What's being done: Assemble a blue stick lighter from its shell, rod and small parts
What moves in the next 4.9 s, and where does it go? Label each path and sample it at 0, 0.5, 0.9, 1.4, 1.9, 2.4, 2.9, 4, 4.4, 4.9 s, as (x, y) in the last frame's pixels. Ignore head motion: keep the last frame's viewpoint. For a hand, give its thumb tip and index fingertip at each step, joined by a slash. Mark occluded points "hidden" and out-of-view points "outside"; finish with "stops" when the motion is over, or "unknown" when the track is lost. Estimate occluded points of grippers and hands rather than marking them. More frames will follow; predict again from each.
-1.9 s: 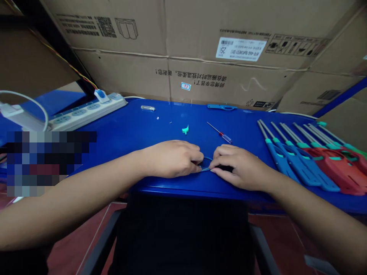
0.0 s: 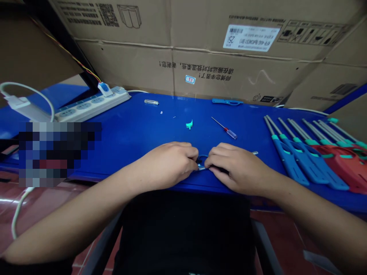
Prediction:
green plastic trigger: (190, 125) (190, 125) (190, 125) (190, 125) (190, 125) (195, 120) (210, 116) (211, 148) stops
left hand: (194, 170)/(195, 173) (192, 169)/(198, 174) (187, 171)/(197, 166) (189, 166)/(197, 160) (186, 98)/(186, 99) (195, 125)/(197, 121) (201, 133)/(203, 127) (198, 158)/(201, 159) (196, 163)/(201, 164) (197, 164)/(199, 167)
right hand: (213, 168)/(207, 170) (212, 168)/(204, 171) (211, 168)/(202, 169) (211, 165)/(203, 166) (212, 117)/(207, 117) (205, 126)/(198, 120) (220, 121)/(211, 113) (219, 149)/(215, 150) (218, 150)/(213, 151) (218, 152)/(213, 153)

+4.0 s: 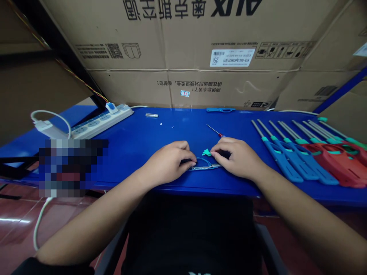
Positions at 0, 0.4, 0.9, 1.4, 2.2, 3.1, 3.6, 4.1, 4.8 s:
green plastic trigger: (206, 153) (205, 153) (204, 154) (200, 161) stops
left hand: (194, 163)/(198, 163) (193, 167)/(198, 168) (193, 168)/(196, 171) (197, 171)/(197, 166) (192, 168)/(193, 168) (193, 166)/(192, 167) (195, 168)/(196, 168) (204, 181)/(207, 180) (202, 171)/(200, 171)
right hand: (214, 153)/(210, 155) (213, 155)/(209, 156) (213, 156)/(209, 158) (210, 164)/(208, 166) stops

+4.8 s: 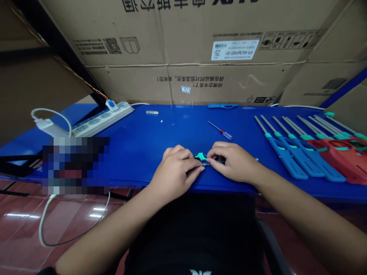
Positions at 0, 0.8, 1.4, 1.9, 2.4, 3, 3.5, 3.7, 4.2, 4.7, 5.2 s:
open blue lighter shell with metal rod: (205, 163) (206, 163) (203, 164) (202, 163) (203, 163) (203, 165) (198, 163) (198, 163) (199, 163) stops
left hand: (203, 168)/(201, 168) (205, 163)/(203, 166) (199, 165)/(199, 164) (202, 175)/(206, 174) (202, 174)/(206, 174) (204, 177)/(207, 176) (197, 167)/(199, 154) (197, 168)/(200, 152) (194, 166)/(193, 154) (195, 166)/(200, 165) (195, 167)/(199, 166)

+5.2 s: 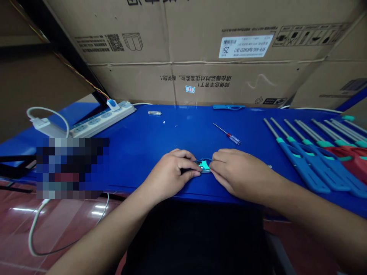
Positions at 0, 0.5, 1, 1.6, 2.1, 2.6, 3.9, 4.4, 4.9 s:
small clear gas tank: (154, 113) (154, 113) (154, 113) (154, 113) (154, 113) (155, 113) (154, 103) (194, 120) (199, 120)
tiny white plastic part: (165, 122) (165, 122) (165, 122) (165, 122) (165, 122) (165, 122) hidden (198, 117) (204, 117)
left hand: (199, 173)/(203, 173) (198, 173)/(200, 156) (199, 172)/(204, 159) (199, 175)/(200, 173) (198, 174)/(200, 165) (154, 108)/(156, 101) (162, 104)/(163, 106) (198, 111)/(202, 114) (203, 112)/(204, 115)
right hand: (214, 169)/(215, 174) (210, 169)/(209, 171) (205, 168)/(208, 172) (205, 169)/(208, 170) (226, 164)/(219, 163) (218, 117)/(214, 118) unknown

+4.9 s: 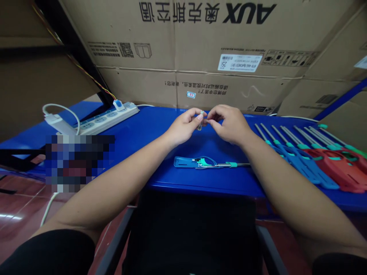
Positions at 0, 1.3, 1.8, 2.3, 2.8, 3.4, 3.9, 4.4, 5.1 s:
open blue lighter shell with metal rod: (205, 164) (205, 164) (205, 164) (205, 164) (203, 165) (194, 165) stops
small clear gas tank: (201, 122) (202, 121) (201, 121) (201, 124) (187, 149) (186, 157) (187, 161) stops
tiny white plastic part: (205, 120) (206, 120) (204, 120) (205, 123) (192, 146) (192, 157) (195, 161) stops
left hand: (205, 115)/(205, 118) (202, 122)/(209, 120) (198, 123)/(207, 121) (199, 124)/(205, 125) (187, 149)/(194, 145) (188, 158)/(193, 157) (189, 163)/(196, 159) stops
right hand: (211, 122)/(207, 122) (210, 118)/(209, 120) (209, 117)/(207, 121) (207, 121)/(205, 124) (207, 159)/(205, 158) (202, 164)/(198, 166) stops

